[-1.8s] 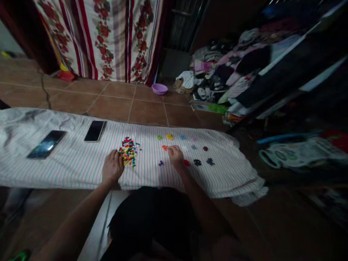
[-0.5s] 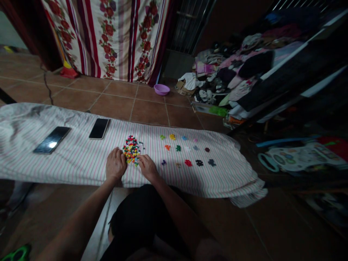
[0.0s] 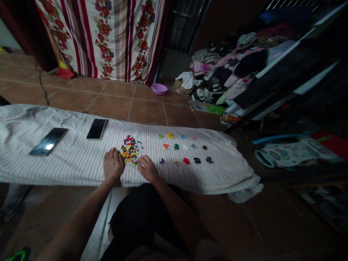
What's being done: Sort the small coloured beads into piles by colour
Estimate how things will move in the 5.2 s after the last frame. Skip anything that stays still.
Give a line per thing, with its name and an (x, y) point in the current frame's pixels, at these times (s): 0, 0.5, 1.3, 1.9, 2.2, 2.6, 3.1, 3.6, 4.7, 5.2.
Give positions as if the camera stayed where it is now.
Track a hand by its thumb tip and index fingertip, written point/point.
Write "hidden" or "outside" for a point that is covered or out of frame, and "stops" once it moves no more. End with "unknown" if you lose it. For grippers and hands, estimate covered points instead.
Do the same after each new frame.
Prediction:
dark green bead: (136, 162) (146, 158) (179, 147) (178, 146) (178, 147) (178, 147) hidden hidden hidden hidden
dark green bead: hidden hidden hidden hidden hidden hidden hidden (136, 156) (139, 161) (148, 157)
right hand: (139, 164)/(135, 163) (148, 160)/(147, 157) (180, 148)/(178, 146) (180, 148)/(177, 146) (181, 148)/(178, 146) (181, 147)/(178, 145) (159, 150)/(156, 150) (139, 159)/(134, 156) (139, 162)/(138, 162) (150, 159)/(147, 158)

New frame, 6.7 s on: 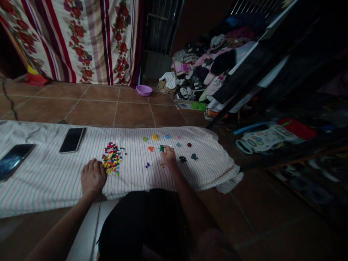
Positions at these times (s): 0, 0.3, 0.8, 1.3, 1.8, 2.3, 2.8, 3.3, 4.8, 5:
right hand: (164, 153)/(163, 147) (161, 153)/(162, 144) (160, 151)/(159, 146) (161, 151)/(160, 145) (155, 149)/(153, 147) (129, 160)/(125, 160) (120, 160)/(117, 160) (118, 158)/(117, 156) (116, 157)/(112, 156) (117, 158)/(115, 157)

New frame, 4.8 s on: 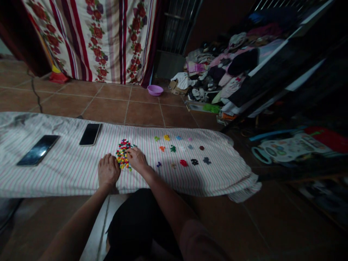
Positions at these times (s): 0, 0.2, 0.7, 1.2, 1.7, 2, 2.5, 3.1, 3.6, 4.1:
dark green bead: (127, 152) (129, 154) (167, 151) (174, 152) (174, 152) (173, 152) hidden hidden hidden hidden
right hand: (129, 154)/(126, 153) (131, 155)/(128, 154) (169, 152)/(167, 149) (176, 154)/(174, 155) (178, 156)/(173, 154) (177, 157)/(172, 154) (166, 153)/(160, 152) (139, 163)/(134, 162) (134, 153)/(132, 150) (132, 151)/(131, 149)

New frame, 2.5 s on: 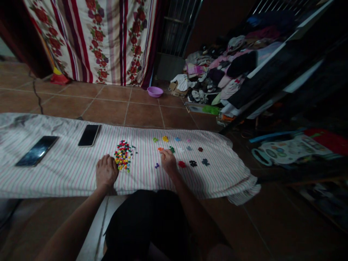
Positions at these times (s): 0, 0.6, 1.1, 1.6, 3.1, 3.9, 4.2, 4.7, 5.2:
dark green bead: hidden hidden hidden (129, 150) (157, 148) (170, 148) hidden hidden hidden
right hand: (164, 154)/(159, 153) (138, 164)/(132, 163) (132, 154)/(130, 151) (130, 153)/(129, 150) (158, 150)/(155, 147) (172, 149)/(169, 148) (170, 151)/(166, 147) (171, 149)/(168, 149) (148, 148)/(143, 147)

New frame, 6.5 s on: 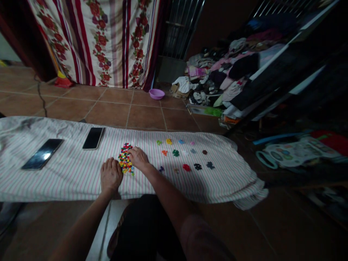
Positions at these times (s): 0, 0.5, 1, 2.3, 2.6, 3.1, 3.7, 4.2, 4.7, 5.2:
dark green bead: (129, 152) (149, 148) (176, 148) (174, 150) hidden hidden hidden hidden hidden hidden
lime green bead: hidden hidden hidden hidden (133, 174) (133, 174) (133, 173) (133, 172) (133, 172) (142, 160)
right hand: (130, 155)/(127, 154) (149, 150)/(147, 150) (179, 151)/(173, 148) (179, 153)/(171, 149) (172, 152)/(165, 150) (144, 164)/(141, 164) (131, 175)/(129, 172) (133, 174)/(130, 171) (133, 175)/(131, 173) (142, 163)/(140, 161)

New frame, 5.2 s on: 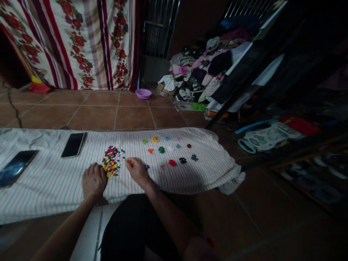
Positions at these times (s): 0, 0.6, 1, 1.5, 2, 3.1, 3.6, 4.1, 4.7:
lime green bead: (126, 161) (146, 141) (145, 141) hidden hidden hidden hidden hidden hidden
right hand: (127, 164)/(125, 162) (147, 141)/(146, 141) (146, 141)/(145, 141) (142, 143)/(139, 143) (126, 150)/(121, 150) (115, 160)/(112, 155) (118, 175)/(115, 167) (131, 167)/(127, 164) (130, 166)/(126, 164)

